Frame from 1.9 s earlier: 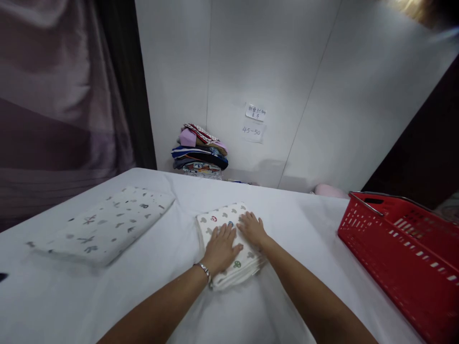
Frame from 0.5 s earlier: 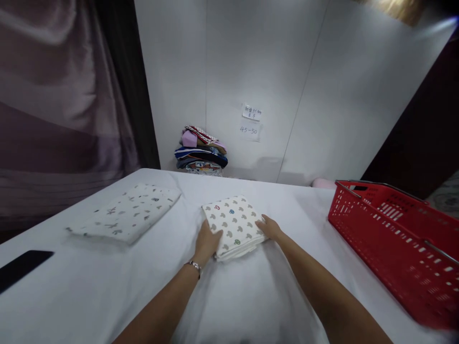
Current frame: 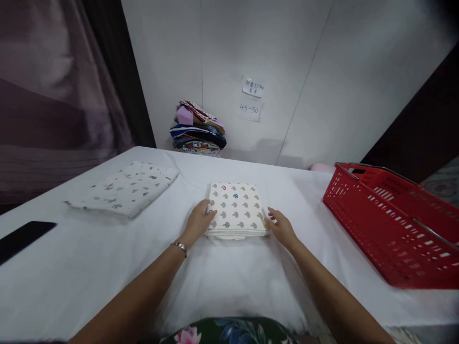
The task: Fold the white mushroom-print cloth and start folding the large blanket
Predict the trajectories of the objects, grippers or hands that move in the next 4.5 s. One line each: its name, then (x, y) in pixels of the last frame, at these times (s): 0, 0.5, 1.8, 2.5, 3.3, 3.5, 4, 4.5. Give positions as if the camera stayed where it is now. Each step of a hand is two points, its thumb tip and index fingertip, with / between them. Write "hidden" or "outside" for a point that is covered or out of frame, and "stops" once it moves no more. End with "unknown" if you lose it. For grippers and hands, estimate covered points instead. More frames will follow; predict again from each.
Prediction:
left hand: (214, 210)/(211, 201) (229, 230)/(231, 228) stops
right hand: (267, 219)/(266, 209) (249, 228)/(246, 227) (251, 232)/(247, 230) (252, 235)/(246, 229) (257, 234)/(248, 229) (261, 235)/(249, 227) (261, 232)/(252, 228) (261, 233)/(252, 229)

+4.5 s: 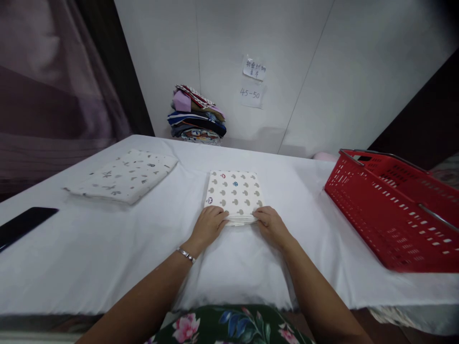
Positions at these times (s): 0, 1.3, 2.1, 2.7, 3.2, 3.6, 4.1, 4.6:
white mushroom-print cloth: (234, 196) (234, 197) (235, 196) (235, 197) (235, 197) (231, 198) (235, 198) (246, 201)
left hand: (227, 219)/(230, 217) (207, 207)/(208, 205) (208, 215)/(210, 216) (207, 215)/(209, 215) (207, 212)/(209, 215) (207, 212)/(207, 204) (208, 211)/(207, 201) (223, 229)/(230, 225)
right hand: (260, 220)/(251, 216) (237, 232)/(226, 218) (211, 186)/(213, 178) (205, 186)/(209, 177) (212, 201)/(211, 194) (238, 192)/(239, 181) (251, 192)/(262, 185) (262, 188)/(266, 177)

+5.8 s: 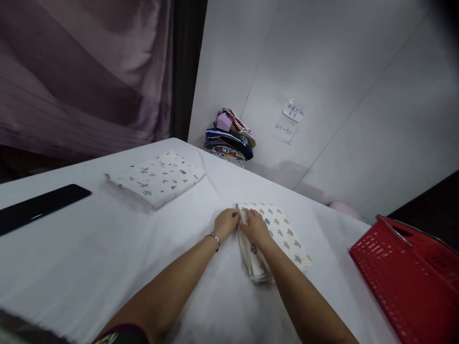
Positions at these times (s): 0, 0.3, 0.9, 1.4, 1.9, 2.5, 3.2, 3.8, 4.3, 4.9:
right hand: (242, 224)/(244, 209) (245, 217)/(243, 210) (246, 212)/(243, 210) (247, 212)/(243, 211) (247, 212)/(242, 211) (250, 209)/(250, 204) (245, 203)/(242, 203) (241, 208)/(238, 202) (246, 223)/(245, 212) (254, 236)/(255, 224)

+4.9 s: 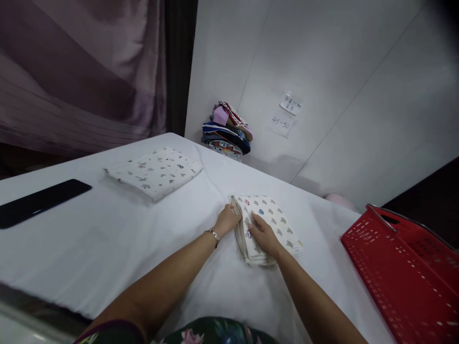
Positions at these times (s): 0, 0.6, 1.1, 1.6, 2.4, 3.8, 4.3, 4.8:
left hand: (240, 218)/(234, 208) (240, 224)/(238, 230) (244, 226)/(240, 233) (245, 226)/(243, 230) (248, 239)/(247, 242) (241, 214)/(240, 218) (239, 211)/(239, 215) (238, 206)/(238, 210)
right hand: (250, 225)/(250, 214) (249, 226)/(249, 217) (250, 226)/(249, 218) (251, 225)/(248, 218) (248, 224)/(246, 219) (244, 205)/(242, 201) stops

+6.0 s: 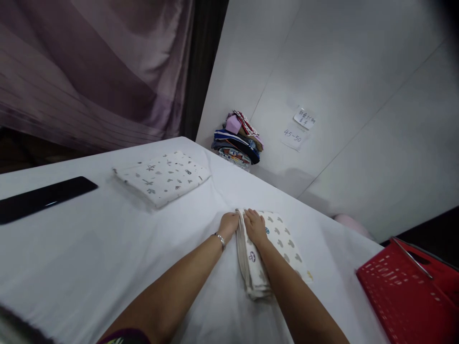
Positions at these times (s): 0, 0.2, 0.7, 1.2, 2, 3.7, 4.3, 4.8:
white mushroom-print cloth: (272, 249) (272, 249) (272, 250) (272, 250) (271, 251) (268, 247) (261, 248) (264, 251)
right hand: (245, 216)/(243, 211) (245, 215)/(243, 210) (246, 215)/(243, 210) (245, 214)/(243, 209) (244, 221)/(243, 213) (311, 274)/(308, 263) (291, 280)/(296, 263) (294, 265)/(300, 258)

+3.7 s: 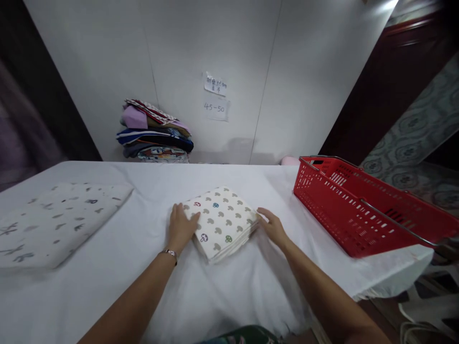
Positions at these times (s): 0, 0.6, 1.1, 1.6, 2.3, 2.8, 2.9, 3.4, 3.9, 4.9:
white mushroom-print cloth: (219, 222) (216, 226) (217, 226) (213, 228) (210, 230) (205, 222) (213, 213) (227, 214) (227, 230) (227, 225)
left hand: (197, 213)/(183, 204) (193, 213)/(178, 202) (193, 225)/(182, 213) (234, 249)/(239, 228) (224, 246)/(232, 223) (212, 221)/(217, 196) (212, 214)/(214, 188) (193, 189)/(192, 178) (201, 210)/(198, 213) (193, 221)/(191, 222)
right hand: (257, 219)/(254, 212) (245, 232)/(248, 217) (242, 221)/(251, 212) (241, 214)/(248, 207) (239, 217)/(244, 208) (244, 225)/(252, 203) (241, 221)/(248, 199) (273, 186)/(271, 179) (243, 201)/(244, 201) (196, 221)/(201, 224)

